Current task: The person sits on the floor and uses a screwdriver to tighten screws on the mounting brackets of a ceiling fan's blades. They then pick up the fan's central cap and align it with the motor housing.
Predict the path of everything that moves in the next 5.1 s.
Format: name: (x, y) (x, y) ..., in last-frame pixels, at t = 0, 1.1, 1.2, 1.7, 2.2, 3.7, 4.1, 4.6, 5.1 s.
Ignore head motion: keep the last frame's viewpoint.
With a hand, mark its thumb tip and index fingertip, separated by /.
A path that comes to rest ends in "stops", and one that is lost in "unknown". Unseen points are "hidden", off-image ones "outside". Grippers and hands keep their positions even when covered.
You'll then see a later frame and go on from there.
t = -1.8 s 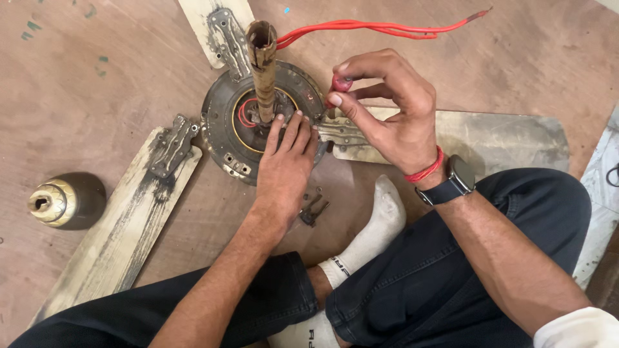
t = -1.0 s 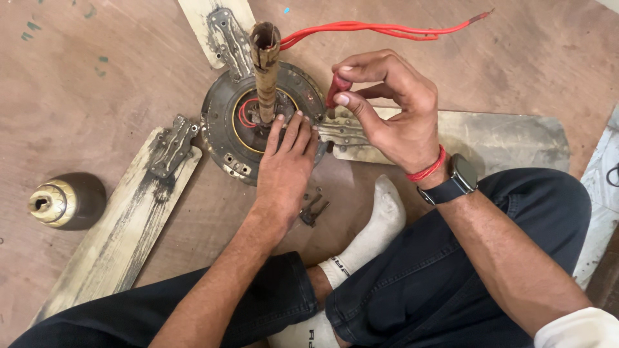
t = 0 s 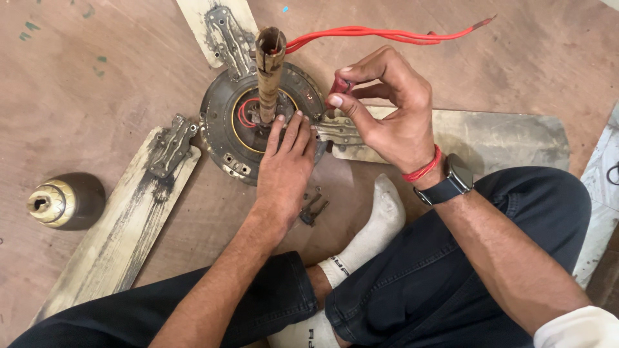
red-handled screwdriver: (339, 90) (334, 91) (335, 89) (337, 161) (367, 165) (369, 117) (404, 132) (403, 134) (396, 139)
left hand: (294, 174)/(310, 124) (295, 171)/(309, 127) (293, 170)/(309, 126) (299, 162)/(309, 125) (300, 165)/(312, 129) (298, 170)/(312, 138) stops
right hand: (334, 96)/(348, 75) (338, 99)/(343, 76) (337, 100)/(342, 74) (342, 173)/(336, 170) (329, 189)/(330, 186) (349, 140)/(368, 120) (349, 144)/(363, 120) (347, 144)/(361, 122) (337, 161)/(351, 115)

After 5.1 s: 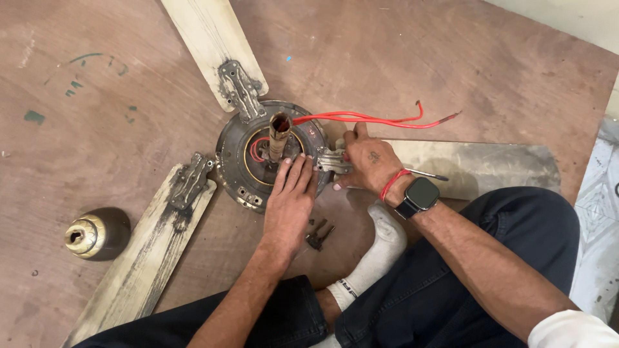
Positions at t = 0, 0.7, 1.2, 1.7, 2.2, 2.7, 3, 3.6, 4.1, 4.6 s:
red-handled screwdriver: (392, 166) (389, 168) (350, 151) (343, 164) (364, 165) (364, 166) (365, 163) (359, 165) (340, 161) (342, 160)
left hand: (304, 198)/(312, 165) (305, 200)/(313, 167) (303, 200)/(312, 166) (306, 195)/(311, 167) (306, 194)/(310, 165) (302, 201)/(312, 166) (308, 205)/(313, 178) (308, 208)/(319, 174) stops
right hand: (339, 188)/(350, 146) (341, 187)/(351, 145) (345, 148)/(332, 140) (332, 165)/(321, 157) (333, 165)/(323, 162) (333, 168)/(322, 163) (327, 165)/(326, 158) (335, 159)/(321, 154) (328, 159)/(321, 152) (326, 158)/(323, 152)

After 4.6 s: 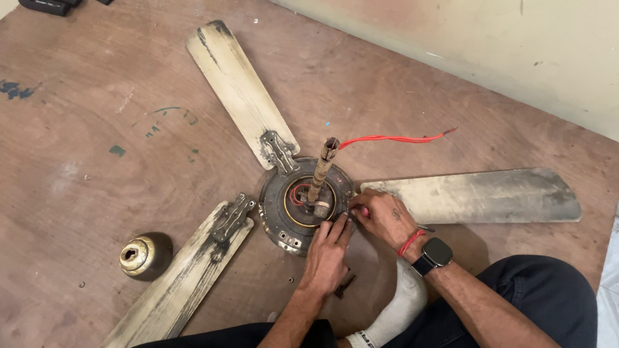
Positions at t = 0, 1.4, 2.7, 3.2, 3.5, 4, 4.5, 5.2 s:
red-handled screwdriver: (369, 214) (382, 195) (378, 202) (378, 202) (376, 201) (376, 194) stops
right hand: (356, 211)/(353, 205) (413, 167)/(400, 186) (408, 169)/(406, 206) (405, 175)/(405, 207) (400, 178)/(402, 207) (384, 182)/(377, 199) (382, 179)/(372, 194) (386, 180)/(379, 196)

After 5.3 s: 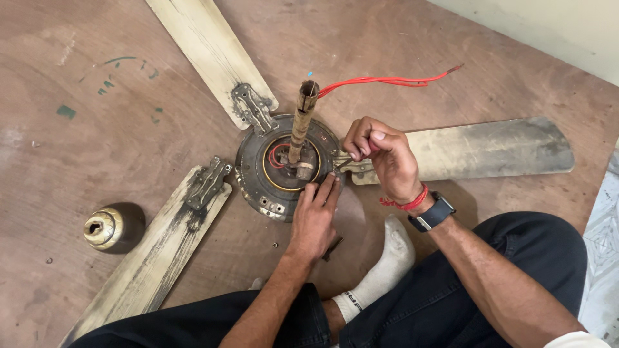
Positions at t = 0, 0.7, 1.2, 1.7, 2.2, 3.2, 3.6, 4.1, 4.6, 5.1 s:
red-handled screwdriver: (366, 150) (359, 149) (357, 151) (349, 150) (347, 148) (349, 145) stops
right hand: (378, 133)/(369, 152) (373, 127)/(357, 152) (360, 139)/(342, 148) (349, 155)/(339, 129) (352, 149)/(354, 133) (356, 147)/(359, 132) (354, 149)/(362, 135) (354, 148)/(364, 137) stops

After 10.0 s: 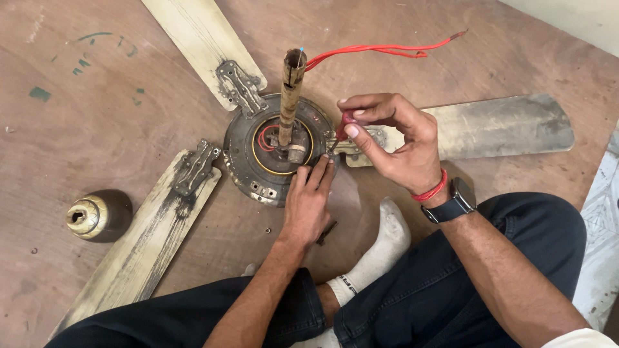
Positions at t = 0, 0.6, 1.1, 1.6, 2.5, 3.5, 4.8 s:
right hand: (351, 127)/(364, 120) (352, 127)/(363, 119) (350, 128)/(361, 120) (350, 131)/(360, 120) (348, 130)/(356, 119) (350, 127)/(356, 117) (344, 134)/(351, 121)

